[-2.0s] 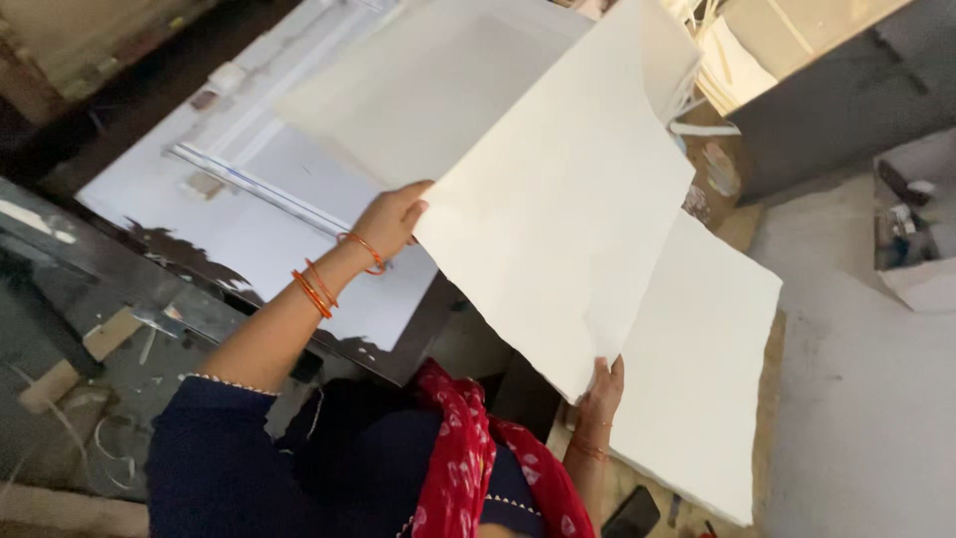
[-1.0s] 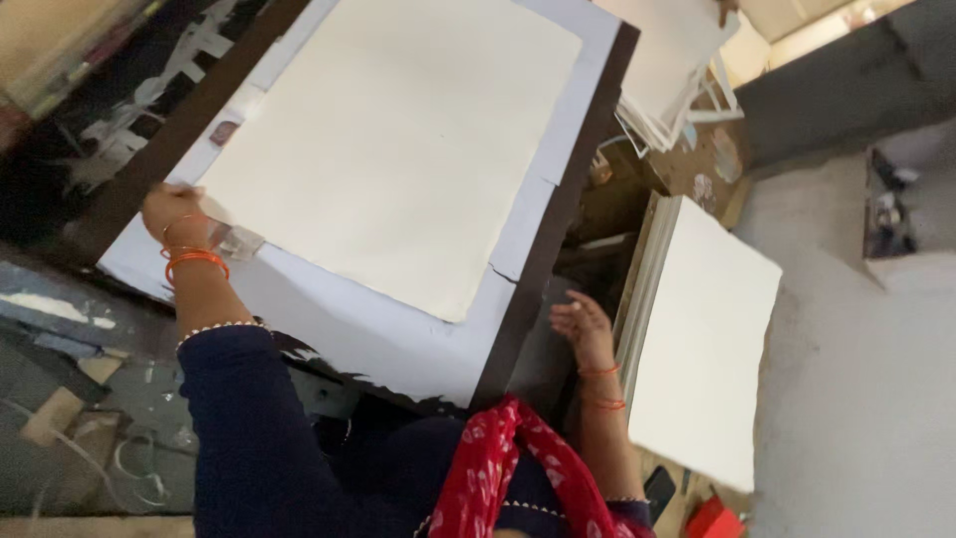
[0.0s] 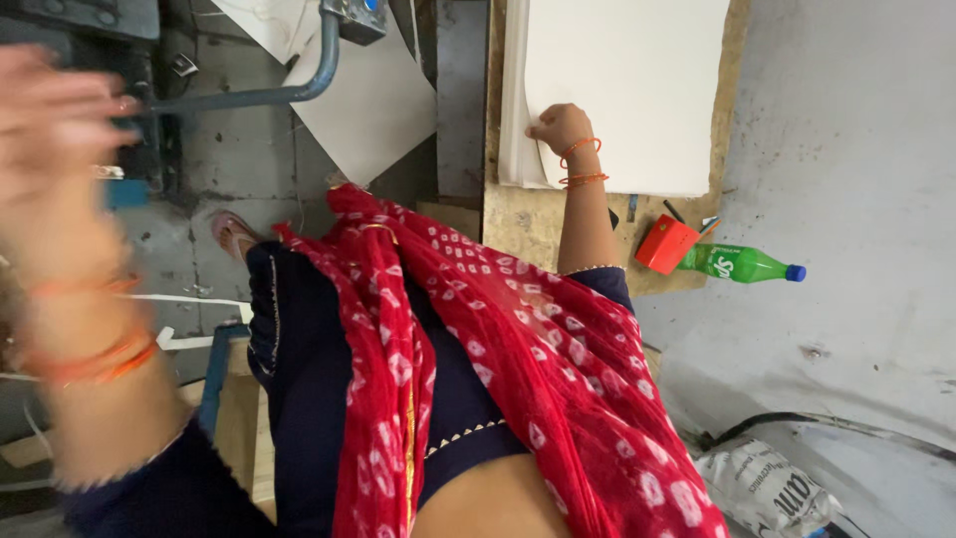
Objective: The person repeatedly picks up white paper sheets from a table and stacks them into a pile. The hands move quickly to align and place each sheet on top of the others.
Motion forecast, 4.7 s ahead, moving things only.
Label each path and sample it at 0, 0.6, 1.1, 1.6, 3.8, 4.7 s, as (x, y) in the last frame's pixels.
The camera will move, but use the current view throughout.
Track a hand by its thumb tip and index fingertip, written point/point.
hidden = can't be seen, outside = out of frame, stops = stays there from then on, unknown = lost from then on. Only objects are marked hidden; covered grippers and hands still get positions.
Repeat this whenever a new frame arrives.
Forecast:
white paper sheet: (624, 67) (612, 66) (608, 69) (616, 54) outside outside
right hand: (517, 128)/(536, 117) (503, 125)/(526, 120) (508, 122)/(518, 115) (508, 121)/(523, 119) (568, 131)/(581, 112) outside

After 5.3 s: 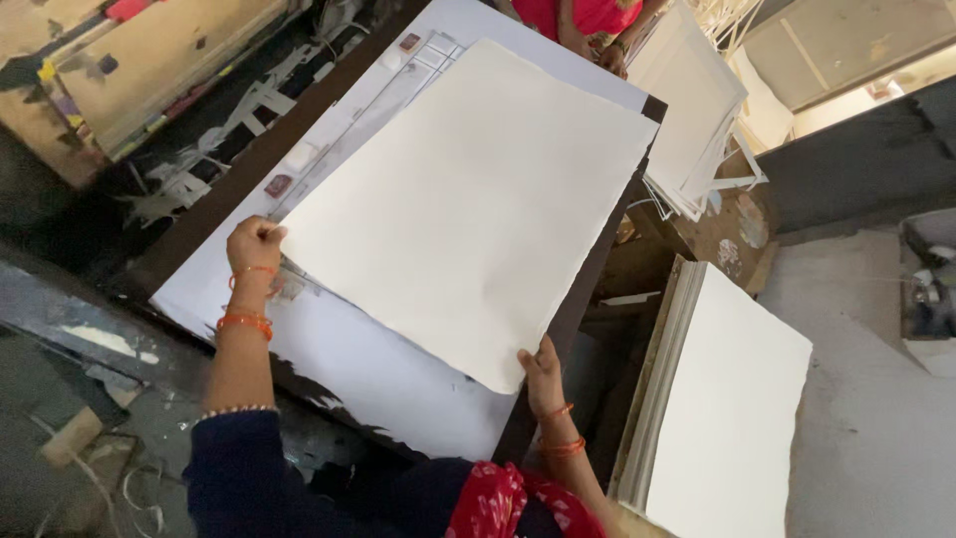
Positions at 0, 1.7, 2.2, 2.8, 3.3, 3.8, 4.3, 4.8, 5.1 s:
white paper sheet: (471, 209) hidden hidden (381, 207) hidden hidden hidden hidden hidden
white paper sheet: (729, 411) (714, 456) (712, 436) (662, 411) (607, 196) (444, 194) (392, 237) hidden hidden
white paper sheet: hidden hidden hidden hidden (732, 414) (732, 414) (732, 414) (715, 455) (710, 470)
right hand: (520, 348)/(528, 323) (633, 465)/(646, 461) (640, 457)/(645, 453) outside/(680, 531) (648, 351)/(646, 332) (555, 313)/(551, 299) (643, 444)/(665, 449) (621, 471)/(644, 468) (618, 470)/(639, 473)

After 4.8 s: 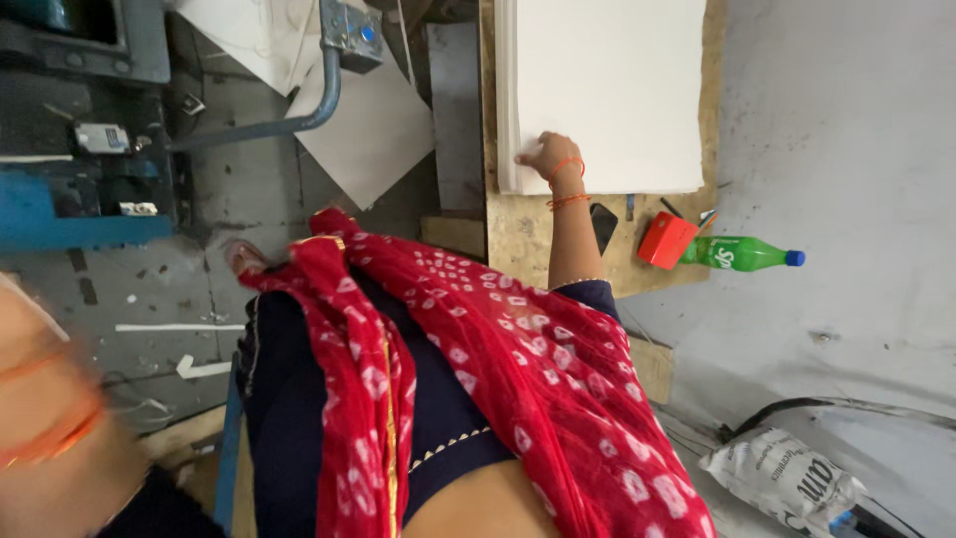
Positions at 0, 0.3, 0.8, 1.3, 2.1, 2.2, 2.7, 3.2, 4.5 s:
white paper sheet: (609, 78) (608, 100) (602, 39) (591, 7) (574, 11) (572, 11) (571, 11) outside (599, 32)
stack of white paper sheets: (602, 82) (602, 82) (604, 42) (596, 9) (578, 18) (576, 18) (582, 16) (577, 1) (585, 17)
left hand: (100, 180)/(76, 151) (413, 162)/(410, 138) (514, 169)/(480, 140) (504, 159)/(485, 165) (503, 156)/(472, 160) (498, 155)/(467, 155) (473, 144)/(456, 148) (476, 134)/(477, 122) (509, 146)/(506, 141)
right hand: (507, 158)/(538, 141) (504, 159)/(533, 149) (657, 139)/(655, 143) (679, 105)/(682, 139) (639, 84)/(652, 111) (639, 82)/(651, 109) (634, 111)/(645, 132) (634, 92)/(653, 101) (464, 114)/(506, 123)

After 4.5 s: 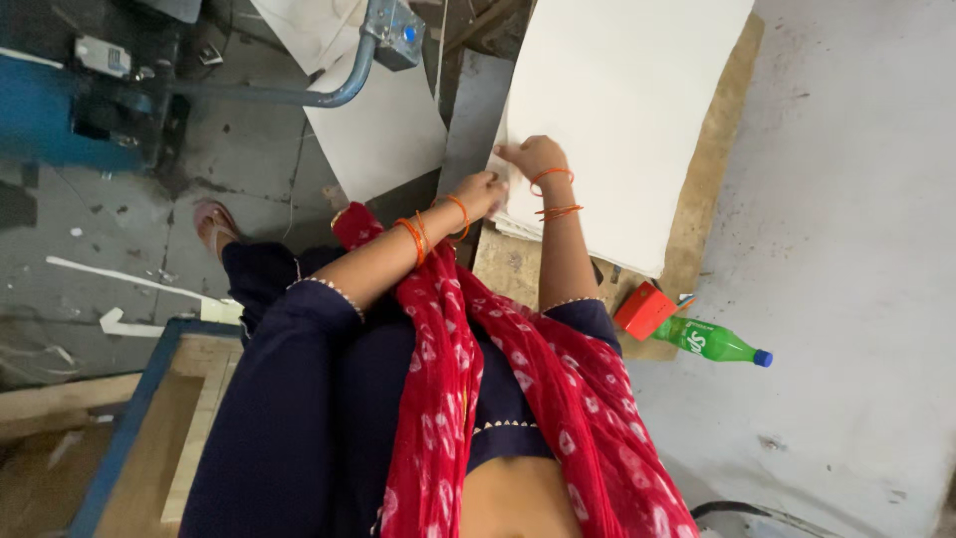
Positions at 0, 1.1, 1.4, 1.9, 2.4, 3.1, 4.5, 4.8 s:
white paper sheet: (620, 105) outside outside outside hidden hidden hidden hidden
white paper sheet: hidden (625, 65) (625, 65) (625, 65) (612, 121) (607, 149) outside outside
left hand: (513, 181)/(512, 177) outside outside unknown
right hand: (480, 139)/(516, 159) outside outside (509, 100)/(552, 109) (496, 154)/(524, 148) (472, 153)/(514, 154) outside outside

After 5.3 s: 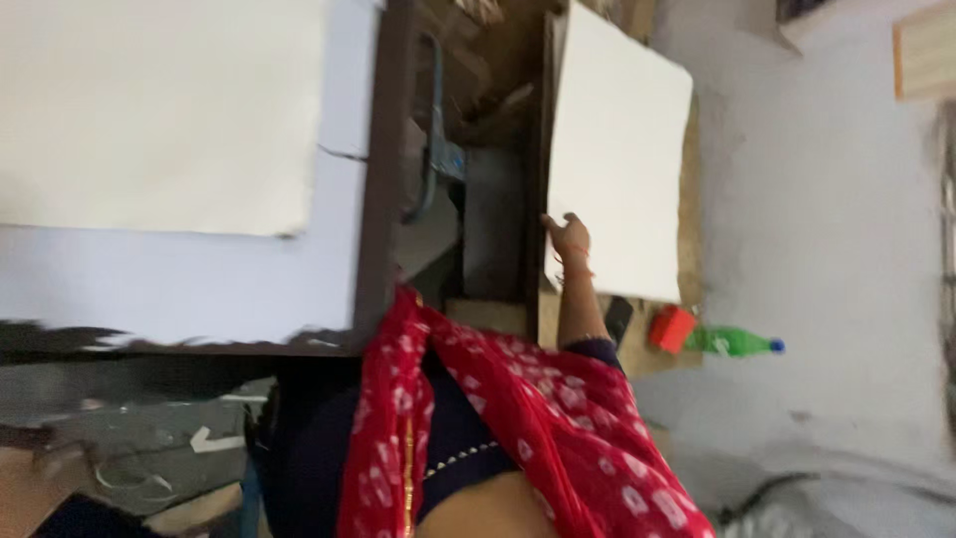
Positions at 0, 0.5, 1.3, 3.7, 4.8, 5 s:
white paper sheet: (618, 157) (612, 201) (610, 206) hidden hidden hidden
right hand: (535, 205)/(562, 206) (534, 242)/(545, 238) (521, 235)/(531, 230) (531, 235)/(547, 229) (526, 223)/(539, 231) (527, 217)/(537, 226)

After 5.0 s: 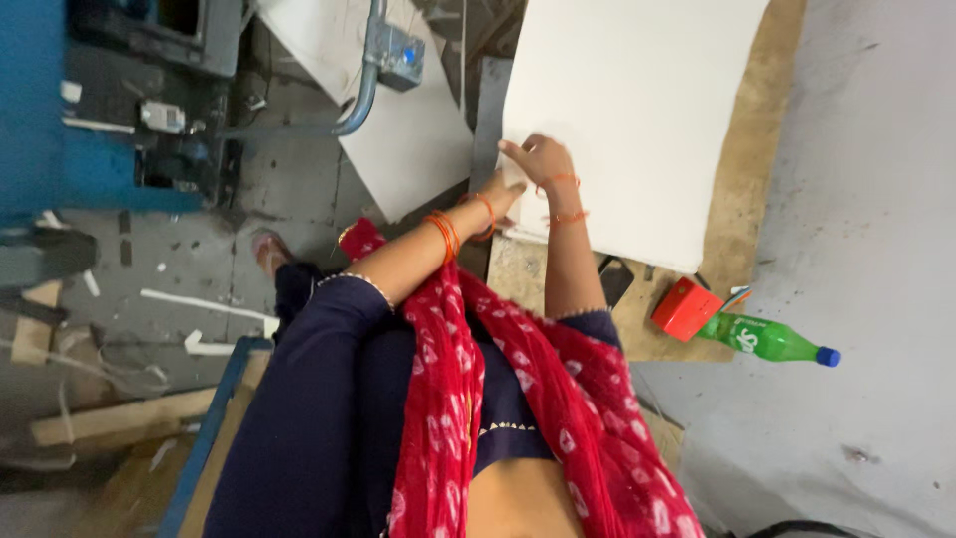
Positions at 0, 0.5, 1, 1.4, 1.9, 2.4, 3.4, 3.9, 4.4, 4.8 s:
white paper sheet: (627, 108) (580, 94) outside outside outside outside outside outside hidden hidden
white paper sheet: hidden hidden (649, 76) (649, 76) (649, 76) (634, 129) (628, 123) (579, 93) outside outside
left hand: (529, 181)/(525, 171) (418, 168)/(422, 150) outside outside unknown
right hand: (501, 136)/(522, 152) (603, 262)/(617, 252) (474, 26)/(478, 4) (283, 23)/(299, 3) (521, 121)/(558, 122) (520, 160)/(539, 157) (512, 157)/(533, 148) (590, 254)/(596, 245) outside (325, 1)/outside

